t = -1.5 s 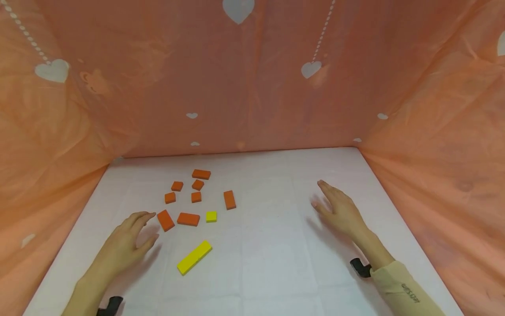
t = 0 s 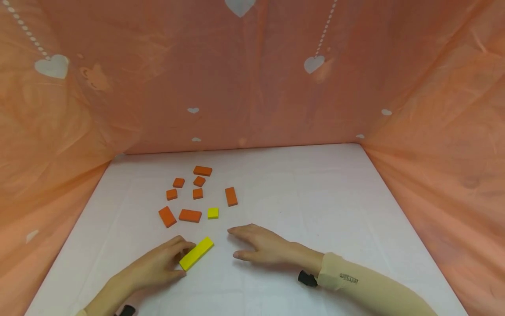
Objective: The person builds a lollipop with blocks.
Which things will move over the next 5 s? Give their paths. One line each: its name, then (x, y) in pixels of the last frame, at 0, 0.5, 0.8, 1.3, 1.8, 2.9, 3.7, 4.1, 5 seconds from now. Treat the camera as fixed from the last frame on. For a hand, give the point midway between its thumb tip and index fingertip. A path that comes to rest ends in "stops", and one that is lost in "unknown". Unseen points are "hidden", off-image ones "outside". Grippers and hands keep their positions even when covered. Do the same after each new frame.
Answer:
long yellow block: (196, 254) (200, 254) (205, 252) (222, 251) (243, 236) (267, 225) stops
left hand: (188, 265) (190, 263) (195, 262) (214, 262) (236, 249) (260, 235) (256, 236) (241, 229) (204, 210)
right hand: (228, 244) (214, 249) (215, 245) (225, 241) (244, 227) (265, 216) (265, 223) (265, 226) (265, 229)

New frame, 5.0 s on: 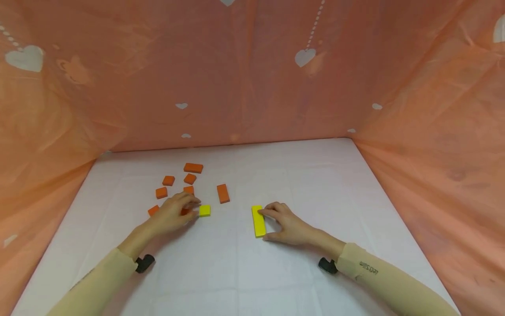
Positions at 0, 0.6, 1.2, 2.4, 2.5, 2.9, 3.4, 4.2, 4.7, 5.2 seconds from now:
small yellow square block: (204, 211) (206, 211) (215, 208) (254, 199) stops
left hand: (196, 209) (201, 213) (210, 210) (249, 200) (250, 200) (249, 200) (251, 200) (252, 201) (252, 198) (221, 183)

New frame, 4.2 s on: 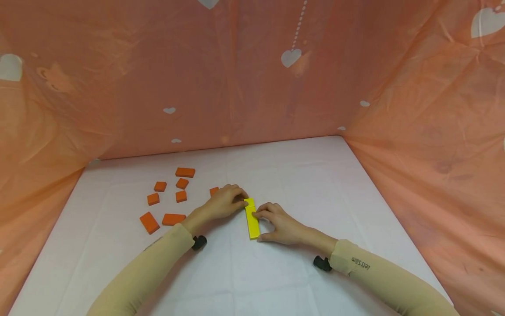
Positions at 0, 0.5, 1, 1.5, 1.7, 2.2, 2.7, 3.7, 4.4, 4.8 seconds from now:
orange rectangular block: (174, 219) (174, 219) (174, 219) (174, 219) (174, 219) (175, 220) (175, 219) (218, 188) (244, 192) (246, 194)
left hand: (245, 203) (245, 200) (212, 186) (166, 207) (161, 216) (167, 222) (168, 221) (211, 193) (239, 194) (240, 197)

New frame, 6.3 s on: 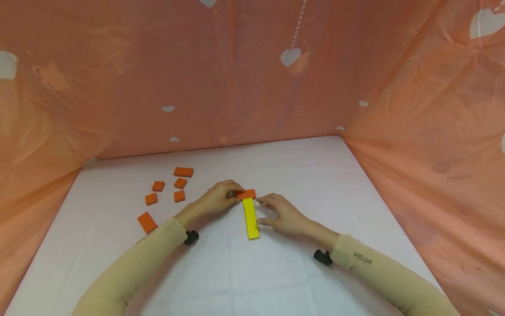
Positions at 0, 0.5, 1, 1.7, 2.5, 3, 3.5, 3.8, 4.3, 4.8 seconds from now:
small orange square block: (179, 197) (179, 197) (179, 197) (179, 197) (179, 196) (186, 188) (206, 182) (221, 183) (233, 185) (238, 186)
left hand: (240, 197) (237, 196) (210, 188) (173, 198) (175, 200) (180, 192) (201, 186) (216, 186) (230, 188) (234, 188)
right hand: (253, 211) (252, 191) (250, 193) stops

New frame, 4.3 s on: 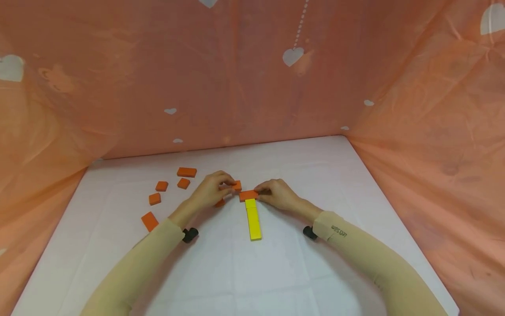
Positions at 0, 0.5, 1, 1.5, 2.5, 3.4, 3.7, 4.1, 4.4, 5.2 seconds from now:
small orange square block: (184, 183) (184, 183) (184, 183) (184, 183) (184, 183) (185, 185) (186, 185) (200, 176) (222, 177) (251, 178)
left hand: (233, 189) (237, 188) (238, 188) (238, 188) (184, 177) (181, 184) (182, 184) (196, 177) (218, 178) (248, 178)

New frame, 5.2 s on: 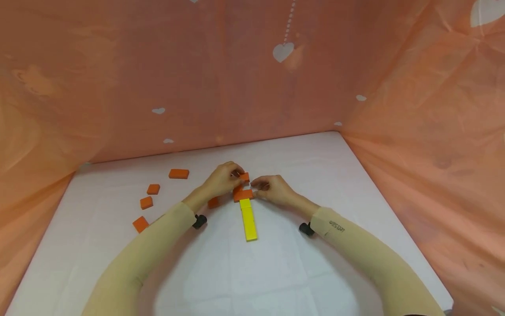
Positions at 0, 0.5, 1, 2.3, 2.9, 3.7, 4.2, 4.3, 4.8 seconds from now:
left hand: (241, 178) (244, 182) (243, 181) (242, 182) (233, 185) (222, 178) (207, 190) (207, 194) (210, 196)

